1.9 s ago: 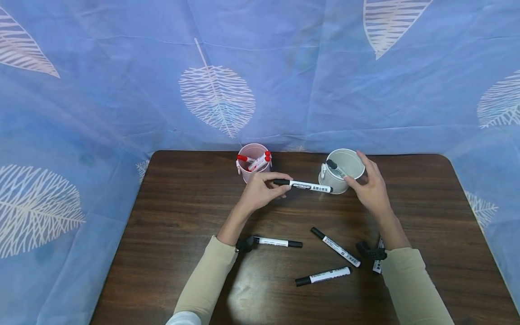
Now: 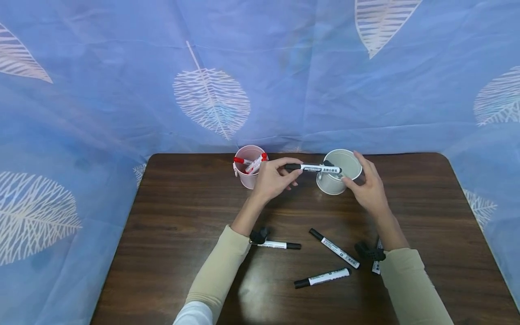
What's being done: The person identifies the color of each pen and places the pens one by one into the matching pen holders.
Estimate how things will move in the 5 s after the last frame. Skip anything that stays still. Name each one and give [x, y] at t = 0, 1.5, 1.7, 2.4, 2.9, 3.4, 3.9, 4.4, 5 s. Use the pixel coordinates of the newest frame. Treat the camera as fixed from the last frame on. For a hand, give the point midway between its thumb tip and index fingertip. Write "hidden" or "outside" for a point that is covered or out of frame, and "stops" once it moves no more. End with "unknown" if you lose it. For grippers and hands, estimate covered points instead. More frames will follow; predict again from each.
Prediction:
black-capped white marker: [313, 168] [320, 166] [322, 166] [328, 168] [334, 170] stops
left hand: [308, 167] [318, 164] [319, 165] [328, 165] [329, 166] [317, 174] [309, 183] [302, 186] [294, 196]

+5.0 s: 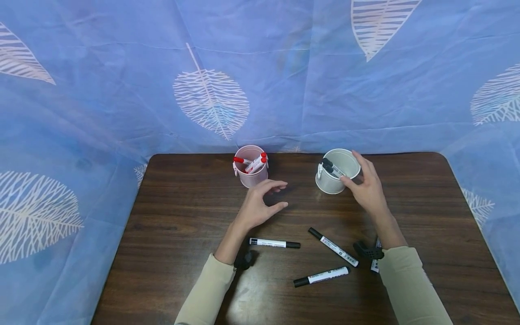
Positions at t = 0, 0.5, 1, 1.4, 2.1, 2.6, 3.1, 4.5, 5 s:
black-capped white marker: [275, 243] [275, 243] [275, 243] [275, 243] [275, 243] [275, 243] [275, 243] [272, 236] [272, 228]
left hand: [293, 195] [290, 205] [283, 210] [279, 221] [272, 233] [270, 237] [269, 242] [267, 234] [267, 224]

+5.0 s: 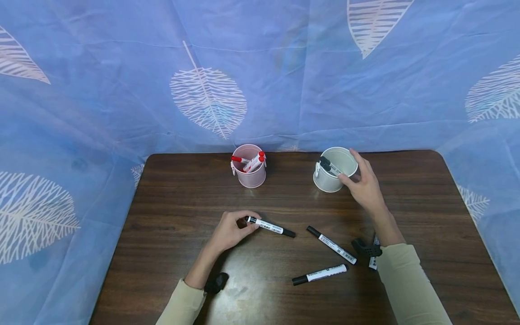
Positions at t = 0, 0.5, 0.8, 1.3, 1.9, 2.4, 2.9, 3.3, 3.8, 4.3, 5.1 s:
black-capped white marker: [271, 227] [271, 215] [272, 213] [273, 208] [281, 200] [285, 197] [289, 194] [290, 188] [294, 181] [299, 176] [303, 171]
left hand: [265, 223] [264, 213] [265, 210] [264, 206] [272, 198] [277, 195] [279, 191] [281, 187] [285, 180] [288, 176] [292, 170]

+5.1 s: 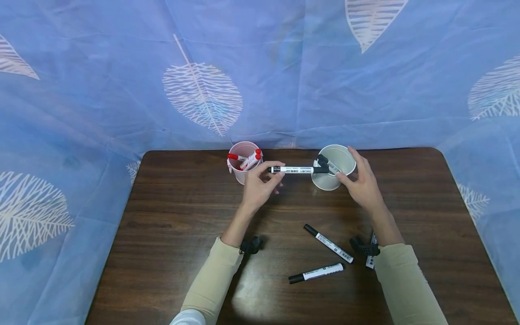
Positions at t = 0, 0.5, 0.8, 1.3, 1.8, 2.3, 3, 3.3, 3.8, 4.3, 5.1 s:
black-capped white marker: [300, 170] [300, 166] [301, 165] [306, 162] [309, 158] [312, 156] [318, 156] [322, 156] [329, 165] stops
left hand: [289, 169] [290, 166] [292, 164] [297, 161] [301, 156] [306, 154] [314, 152] [318, 152] [322, 153] [317, 154] [310, 173]

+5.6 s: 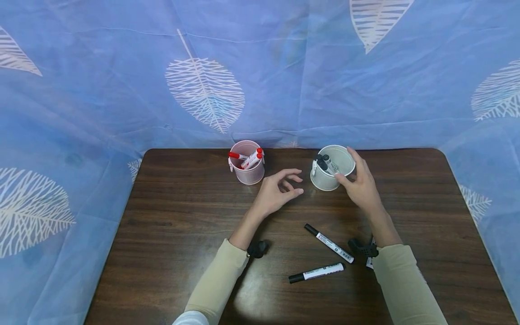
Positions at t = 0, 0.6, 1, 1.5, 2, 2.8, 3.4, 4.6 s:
left hand: [308, 181] [303, 194] [298, 202] [297, 214] [298, 227] [308, 254] [312, 274] [308, 264]

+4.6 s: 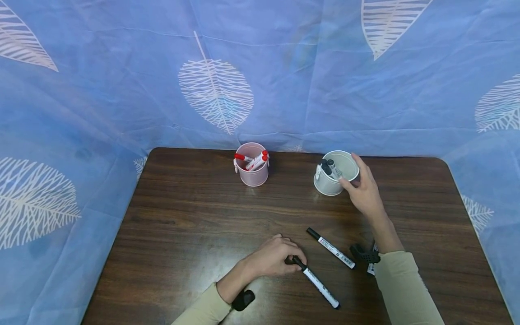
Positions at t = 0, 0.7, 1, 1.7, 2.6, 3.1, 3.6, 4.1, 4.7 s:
black-capped white marker: [317, 283] [314, 267] [314, 256] [310, 227] [314, 198] [319, 186] [323, 176] [322, 167] [324, 159]
left hand: [310, 267] [309, 254] [305, 245] [298, 219] [301, 194] [303, 183] [308, 173] [305, 166] [307, 157]

